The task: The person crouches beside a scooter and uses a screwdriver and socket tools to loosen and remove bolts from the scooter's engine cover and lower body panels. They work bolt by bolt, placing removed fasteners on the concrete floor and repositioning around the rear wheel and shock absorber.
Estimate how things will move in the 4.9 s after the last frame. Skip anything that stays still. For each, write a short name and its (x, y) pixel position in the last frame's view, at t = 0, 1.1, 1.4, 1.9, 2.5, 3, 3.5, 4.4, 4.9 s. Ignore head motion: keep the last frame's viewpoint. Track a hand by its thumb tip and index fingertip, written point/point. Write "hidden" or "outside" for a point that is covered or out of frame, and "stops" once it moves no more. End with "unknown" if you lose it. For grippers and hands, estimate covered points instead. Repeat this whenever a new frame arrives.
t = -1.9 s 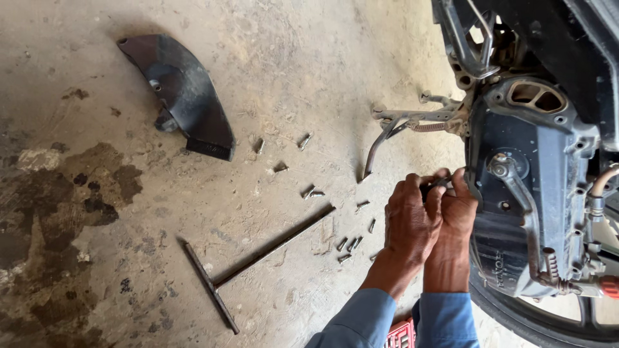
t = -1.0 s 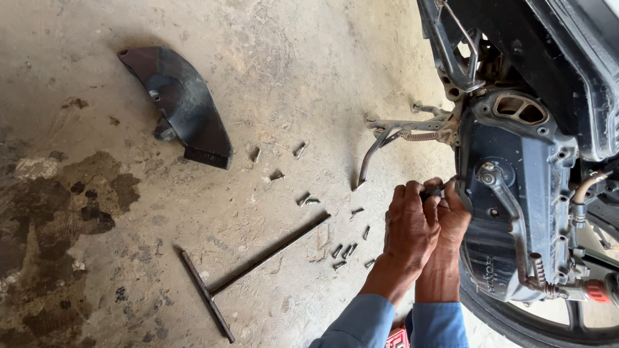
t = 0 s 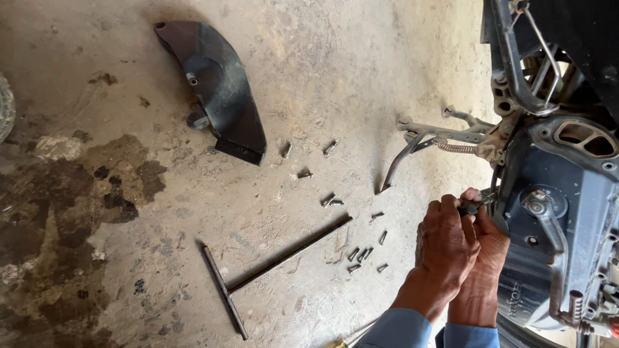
black-handled screwdriver: (471, 206) (466, 213) (468, 209) (459, 206) (442, 202) (444, 203) stops
left hand: (470, 215)/(458, 211) (470, 218)/(461, 210) (468, 218)/(459, 211) (455, 210)/(452, 210) (440, 210)/(433, 209) (442, 211)/(434, 209) stops
right hand: (487, 207)/(474, 202) (489, 202)/(475, 207) (486, 207)/(476, 205) (482, 207)/(472, 200) (494, 195)/(489, 189) (492, 195)/(491, 190) (491, 194)/(487, 191) (488, 198)/(484, 189) (490, 194)/(489, 187)

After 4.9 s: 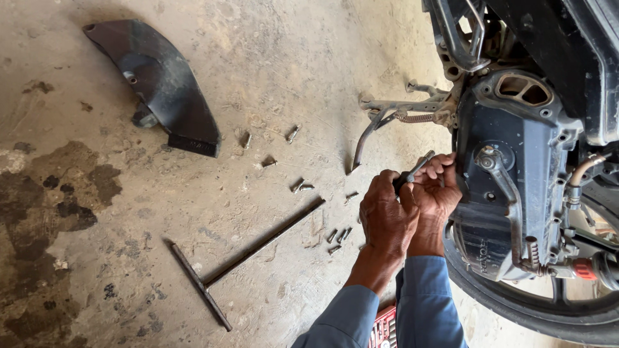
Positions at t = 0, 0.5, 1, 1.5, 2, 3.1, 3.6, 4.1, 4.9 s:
black-handled screwdriver: (407, 177) (404, 178) (404, 178) (402, 179) (398, 180) (390, 178) (391, 178) (388, 179) (402, 160)
left hand: (407, 184)/(399, 179) (403, 184)/(397, 182) (403, 186)/(396, 183) (401, 187)/(394, 184) (397, 186)/(390, 184) (390, 185)/(383, 182) (392, 185)/(386, 183) (386, 184)/(382, 183) (410, 170)/(402, 162)
right hand: (455, 160)/(454, 153) (452, 162)/(449, 156) (450, 161)/(451, 156) (452, 161)/(453, 154) (452, 160)/(452, 153) (452, 161)/(453, 152) (449, 168)/(448, 157) (446, 161)/(444, 155) (414, 162)/(394, 162)

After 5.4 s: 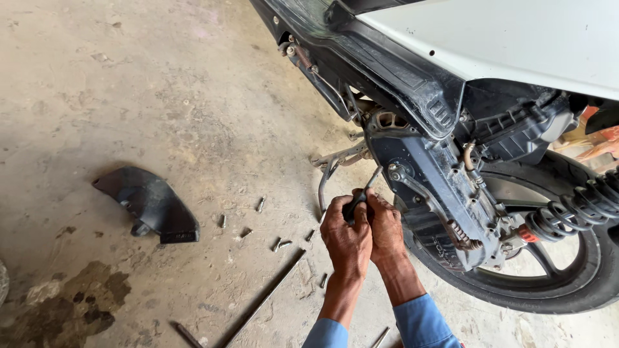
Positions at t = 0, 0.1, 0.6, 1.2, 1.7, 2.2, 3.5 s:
black-handled screwdriver: (360, 196) (361, 196) (363, 198) (346, 161) (350, 151) (353, 143) (346, 143)
left hand: (361, 202)/(356, 199) (363, 203)/(357, 200) (364, 209)/(359, 204) (340, 182)/(331, 172) (340, 171)/(336, 158) (346, 162)/(338, 144) (346, 145)/(336, 159)
right hand: (375, 190)/(356, 193) (375, 191)/(358, 194) (373, 194)/(358, 196) (356, 151)/(344, 152) (363, 141)/(353, 139) (367, 132)/(354, 134) (350, 130)/(342, 145)

